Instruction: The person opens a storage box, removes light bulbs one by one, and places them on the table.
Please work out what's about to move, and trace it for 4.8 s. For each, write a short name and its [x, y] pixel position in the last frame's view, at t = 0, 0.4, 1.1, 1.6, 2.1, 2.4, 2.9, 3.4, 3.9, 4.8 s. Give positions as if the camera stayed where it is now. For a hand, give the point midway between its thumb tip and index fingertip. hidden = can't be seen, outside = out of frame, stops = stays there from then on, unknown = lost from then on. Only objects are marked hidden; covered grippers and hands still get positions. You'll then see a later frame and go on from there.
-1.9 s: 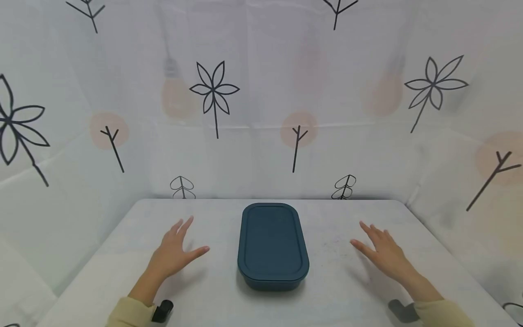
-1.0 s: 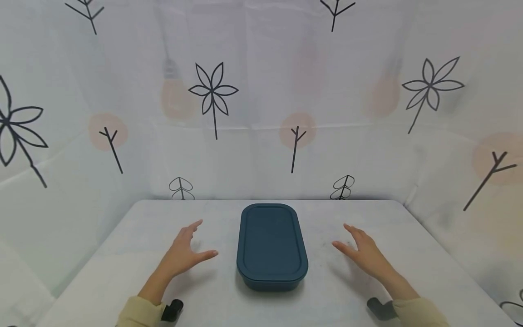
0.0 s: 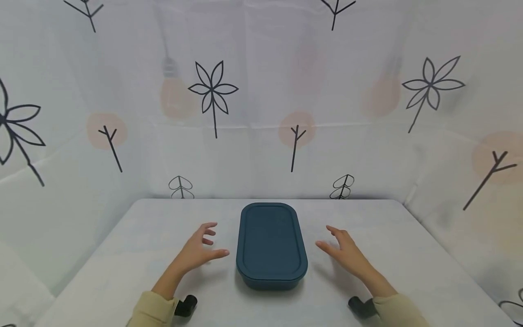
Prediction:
dark teal box lid: [270, 241] [270, 241] [270, 241] [271, 240] [271, 240] [271, 239] [268, 236] [264, 225] [256, 221] [231, 220]
left hand: [229, 238] [234, 239] [245, 246] [247, 245] [247, 245] [247, 245] [245, 241] [241, 232] [231, 227] [203, 228]
right hand: [330, 235] [323, 237] [310, 239] [307, 241] [307, 241] [307, 239] [306, 236] [305, 229] [296, 227] [270, 227]

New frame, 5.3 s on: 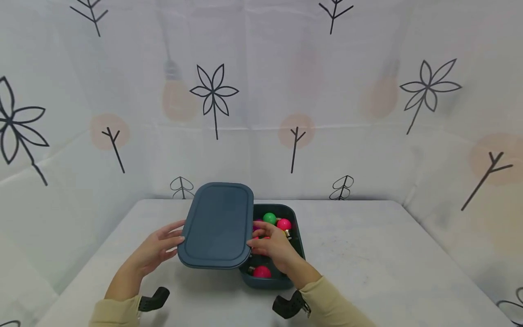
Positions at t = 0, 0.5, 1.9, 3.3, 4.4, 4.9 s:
dark teal box lid: [218, 224] [203, 229] [183, 243] [188, 253] stops
left hand: [191, 230] [175, 235] [157, 247] [160, 262] [184, 240] [211, 240]
right hand: [257, 233] [242, 240] [213, 257] [215, 264] [228, 232] [253, 221]

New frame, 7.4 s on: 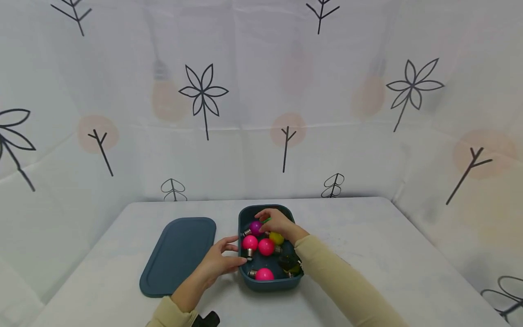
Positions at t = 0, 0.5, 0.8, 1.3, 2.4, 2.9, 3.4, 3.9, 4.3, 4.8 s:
purple light bulb: [256, 228] [255, 227] [254, 230] [255, 229] [259, 222] [266, 221] [275, 219] [286, 217] [294, 215] [304, 215]
right hand: [264, 225] [263, 229] [262, 231] [262, 230] [267, 223] [274, 221] [284, 218] [294, 217] [301, 216] [312, 215]

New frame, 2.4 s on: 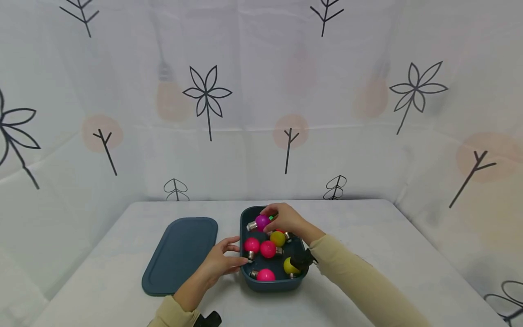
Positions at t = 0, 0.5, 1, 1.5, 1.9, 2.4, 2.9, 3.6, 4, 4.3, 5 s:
purple light bulb: [261, 223] [268, 221] [278, 219] [288, 218] [296, 217] [306, 216] [313, 217] [316, 222] [315, 225] stops
right hand: [269, 224] [276, 222] [286, 219] [296, 219] [303, 217] [314, 216] [322, 217] [326, 223] stops

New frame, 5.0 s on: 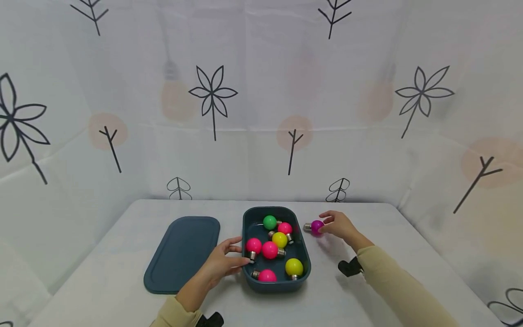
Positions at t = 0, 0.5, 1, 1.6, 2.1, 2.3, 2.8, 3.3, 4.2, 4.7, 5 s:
right hand: [328, 225] [323, 222] [318, 218] [310, 214] [297, 213] [294, 213] [284, 216] [273, 221] [262, 237] [259, 248] [259, 249]

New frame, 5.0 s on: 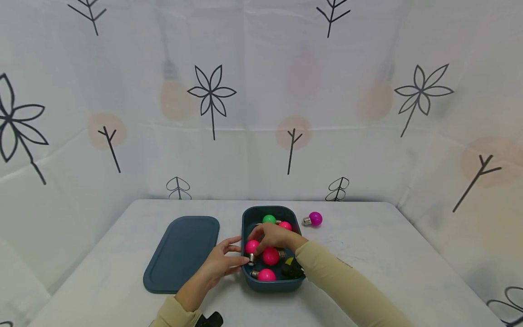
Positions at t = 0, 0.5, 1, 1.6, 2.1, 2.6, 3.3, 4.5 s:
pink light bulb: [253, 248] [253, 242] [260, 233] [273, 224] [291, 219] [304, 217] [321, 217] [327, 225]
right hand: [259, 248] [259, 243] [266, 233] [279, 223] [298, 218] [311, 215] [330, 216] [337, 223]

